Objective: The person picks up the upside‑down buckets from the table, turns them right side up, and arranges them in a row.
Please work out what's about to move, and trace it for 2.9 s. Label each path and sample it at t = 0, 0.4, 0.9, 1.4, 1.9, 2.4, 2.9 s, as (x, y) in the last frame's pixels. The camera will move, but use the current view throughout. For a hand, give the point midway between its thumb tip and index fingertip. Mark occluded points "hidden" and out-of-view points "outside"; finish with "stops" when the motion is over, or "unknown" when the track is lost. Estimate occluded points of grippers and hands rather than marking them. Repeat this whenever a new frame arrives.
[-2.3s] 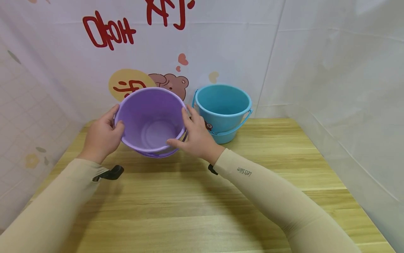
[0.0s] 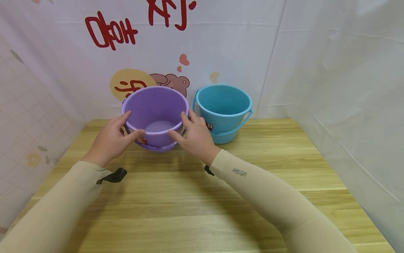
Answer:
purple plastic bucket: (156, 119) (155, 119) (156, 120) (157, 119) (159, 118) (163, 115) (165, 113)
left hand: (136, 120) (135, 118) (134, 114) (134, 112) (135, 109) (140, 106) (144, 104)
right hand: (175, 122) (174, 122) (173, 118) (172, 116) (172, 115) (176, 111) (178, 109)

